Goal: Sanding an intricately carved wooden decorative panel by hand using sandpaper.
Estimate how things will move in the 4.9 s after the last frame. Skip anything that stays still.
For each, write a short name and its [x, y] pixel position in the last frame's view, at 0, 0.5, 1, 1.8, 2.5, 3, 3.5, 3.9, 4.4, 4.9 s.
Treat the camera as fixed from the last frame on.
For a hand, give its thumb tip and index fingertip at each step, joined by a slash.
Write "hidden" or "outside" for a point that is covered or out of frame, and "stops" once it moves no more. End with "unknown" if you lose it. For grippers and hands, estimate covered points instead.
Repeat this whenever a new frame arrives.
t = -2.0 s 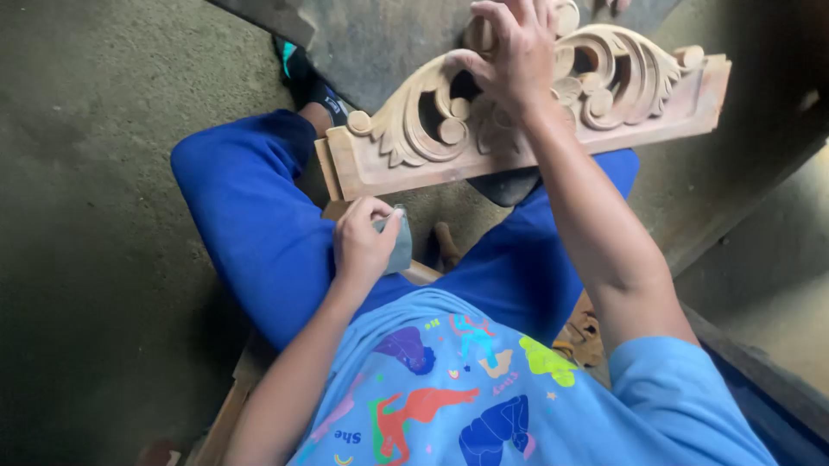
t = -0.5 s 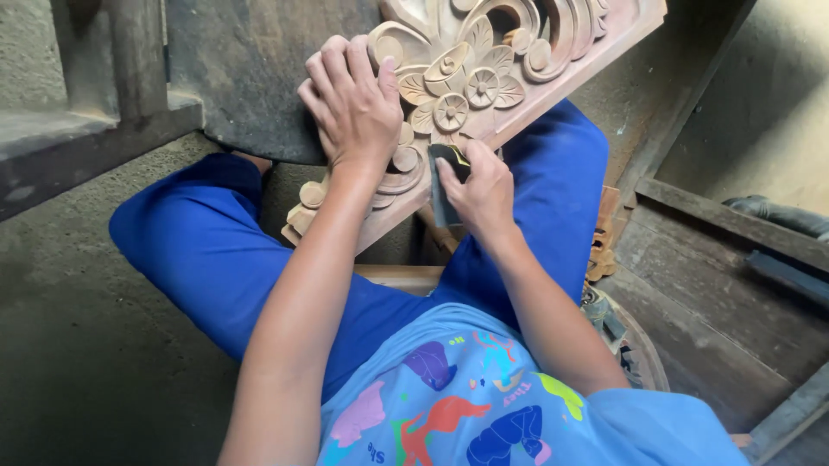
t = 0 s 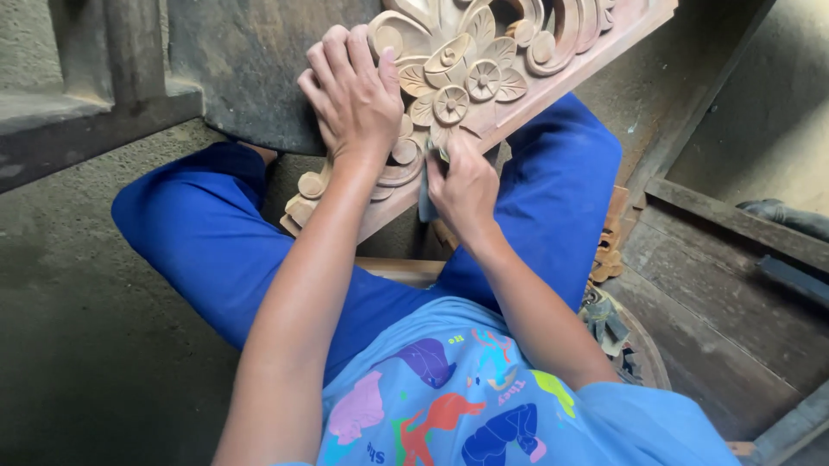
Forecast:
gray folded sandpaper: [430, 181] [445, 183] [449, 189] [473, 165] [479, 160] [470, 167] [479, 180] [473, 180] [460, 180] [466, 189]
left hand: [390, 52]/[362, 33] [391, 51]/[363, 38] [394, 55]/[367, 37] [390, 58]/[365, 41] [393, 60]/[369, 40] [397, 60]/[373, 48] [399, 61]/[373, 43] [396, 57]/[369, 39] [394, 59]/[371, 43] [398, 52]/[376, 42]
right hand: [430, 152]/[448, 161] [455, 152]/[463, 155] [447, 198]/[438, 172] [483, 160]/[479, 150] [497, 165]/[482, 147] [478, 146]/[472, 138] [484, 152]/[488, 148] [472, 140]/[481, 151] [469, 132]/[484, 148] [471, 146]/[488, 158]

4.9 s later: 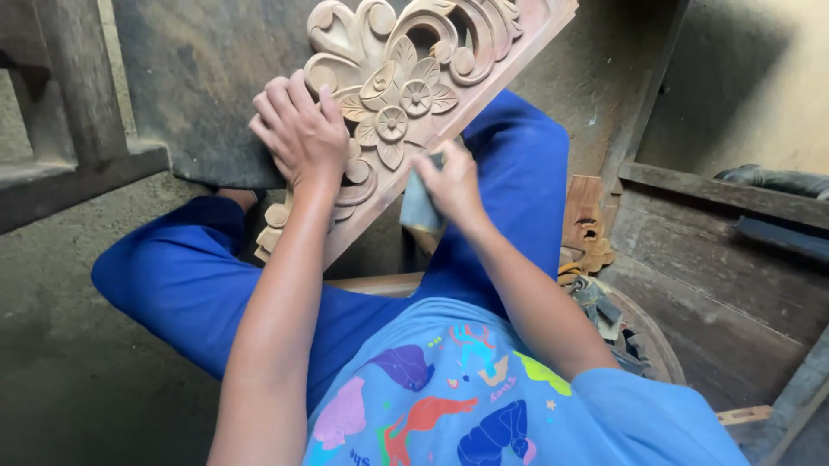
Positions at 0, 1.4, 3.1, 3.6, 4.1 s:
carved wooden panel: [392, 95] [398, 94] [400, 78] stops
gray folded sandpaper: [420, 198] [591, 31] [413, 108] stops
reddish sandpaper strip: hidden outside outside [505, 50] [491, 60]
left hand: [324, 87]/[305, 82] [328, 85]/[304, 73] [403, 131]/[400, 102] stops
right hand: [416, 158]/[434, 166] [591, 5]/[600, 10] outside [490, 55]/[500, 53] [479, 63]/[496, 66]

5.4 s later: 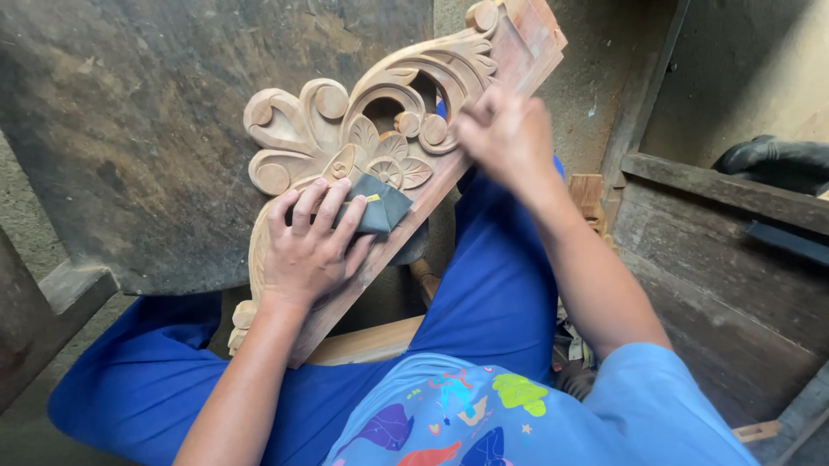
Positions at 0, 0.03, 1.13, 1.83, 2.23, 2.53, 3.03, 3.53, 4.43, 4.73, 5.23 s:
carved wooden panel: [361, 172] [361, 171] [354, 176] [350, 182] [353, 182] [355, 183] [355, 182] [362, 180] [357, 213] [361, 219] [356, 204]
gray folded sandpaper: [381, 205] [381, 204] [377, 205] [376, 208] [378, 208] [378, 208] [379, 208] [363, 217] [368, 289] [454, 258] [500, 170]
reddish sandpaper strip: [466, 119] [467, 127] [445, 144] [456, 154] hidden hidden hidden [519, 225] [228, 264] stops
left hand: [368, 232]/[361, 200] [368, 232]/[361, 200] [368, 233]/[361, 201] [365, 236]/[358, 205] [368, 237]/[358, 206] [368, 238]/[358, 207] [371, 238]/[359, 207] [354, 245]/[351, 236] [354, 312]/[367, 300] [424, 319]/[399, 300] [410, 295]/[374, 258]
right hand: [453, 120]/[477, 125] [452, 123]/[475, 127] [440, 148]/[455, 149] [446, 136]/[447, 134] [461, 137]/[452, 141] [458, 139]/[464, 142] [495, 87]/[496, 91] [507, 196]/[505, 171] [358, 288]/[341, 275] [446, 230]/[448, 226] [508, 136]/[520, 123]

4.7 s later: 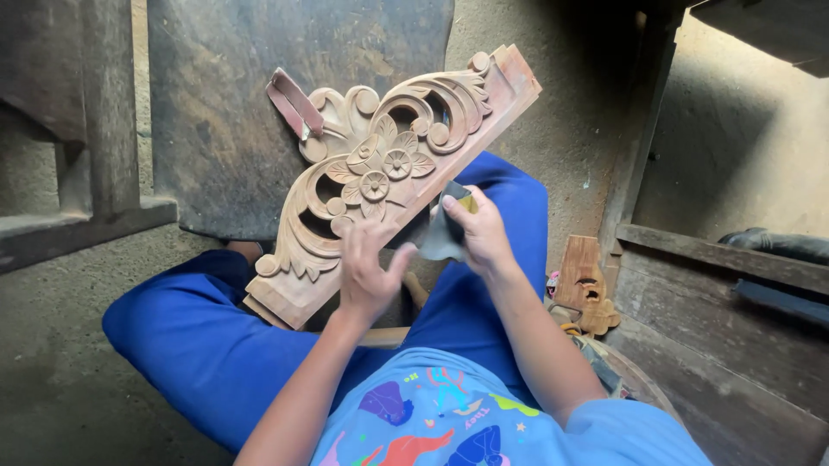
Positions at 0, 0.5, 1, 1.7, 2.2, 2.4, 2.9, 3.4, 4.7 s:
carved wooden panel: [377, 162] [375, 167] [381, 202] [370, 191] [363, 180] [363, 171] [366, 165] [375, 174] [368, 185]
gray folded sandpaper: [447, 224] [489, 166] [538, 204] [437, 197] [437, 209] [477, 175] [431, 184] [408, 91] [408, 91]
reddish sandpaper strip: [294, 105] [294, 105] [294, 105] [282, 92] [281, 78] [285, 62] [294, 53] [328, 75] [396, 141]
left hand: [416, 250]/[398, 232] [408, 253]/[383, 209] [350, 276]/[365, 258] [318, 119]/[292, 111] [313, 115]/[292, 107] [315, 111]/[296, 105] [317, 108]/[297, 103] [327, 134]/[305, 127] [357, 175]/[353, 167]
right hand: [442, 199]/[444, 197] [494, 136]/[504, 130] [537, 179]/[540, 178] [434, 200]/[434, 190] [440, 208]/[443, 201] [460, 172]/[465, 170] [442, 184]/[426, 175] [408, 84]/[413, 75] [415, 168]/[425, 163]

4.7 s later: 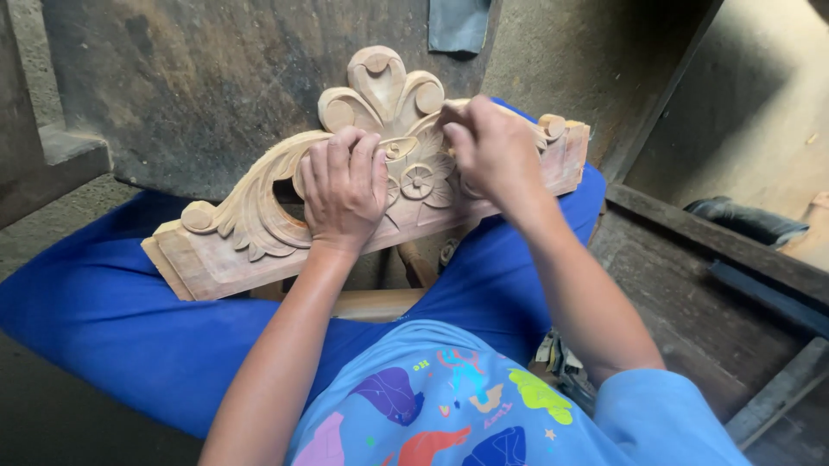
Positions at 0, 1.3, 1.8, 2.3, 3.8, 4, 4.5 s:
carved wooden panel: [395, 166] [386, 171] [389, 172] [392, 172] [373, 181] [377, 181] [383, 183]
left hand: [382, 150]/[375, 135] [375, 151]/[370, 146] [377, 150]/[372, 145] [381, 149]/[374, 142] [339, 158]/[345, 145] [340, 157]/[347, 145] [347, 155]/[351, 145]
right hand: [450, 138]/[463, 132] [418, 166]/[434, 161] [422, 167]/[436, 160] [420, 144]/[434, 142] [403, 164]/[415, 162] [420, 148]/[429, 147] [413, 155]/[424, 159]

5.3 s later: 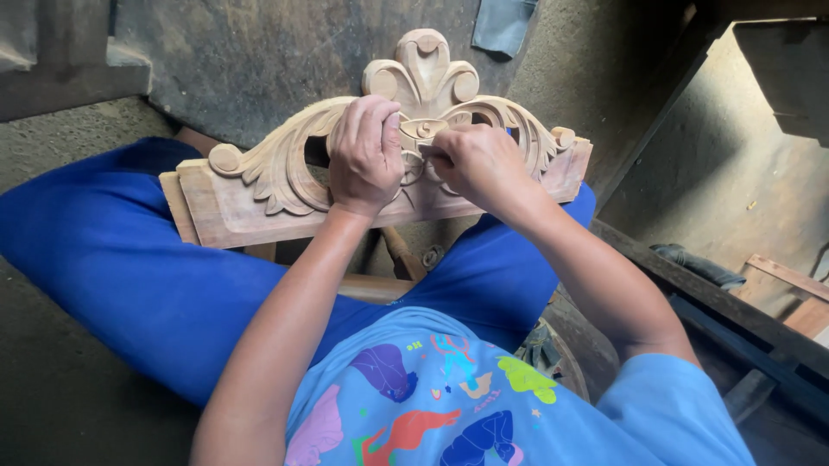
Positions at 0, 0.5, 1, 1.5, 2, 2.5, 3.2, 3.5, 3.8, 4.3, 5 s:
reddish sandpaper strip: hidden [431, 188] hidden hidden hidden hidden [432, 190] [427, 195] [414, 229] [415, 230] [437, 221]
left hand: [393, 113]/[396, 107] [386, 115]/[392, 107] [377, 117]/[385, 108] [374, 117]/[381, 109] [377, 119]/[386, 109] [380, 120]/[388, 110] [385, 126]/[391, 117] [381, 124]/[389, 117] [380, 124]/[389, 115] [371, 125]/[385, 117] [404, 209]/[411, 216]
right hand: [432, 158]/[441, 153] [432, 162]/[445, 185] [433, 144]/[444, 156] [413, 166]/[422, 166] [416, 167]/[422, 166] [425, 208]/[423, 211] [435, 181]/[445, 190] [433, 182]/[442, 189] [421, 196]/[434, 213] [413, 209]/[431, 216] [433, 230]/[434, 222]

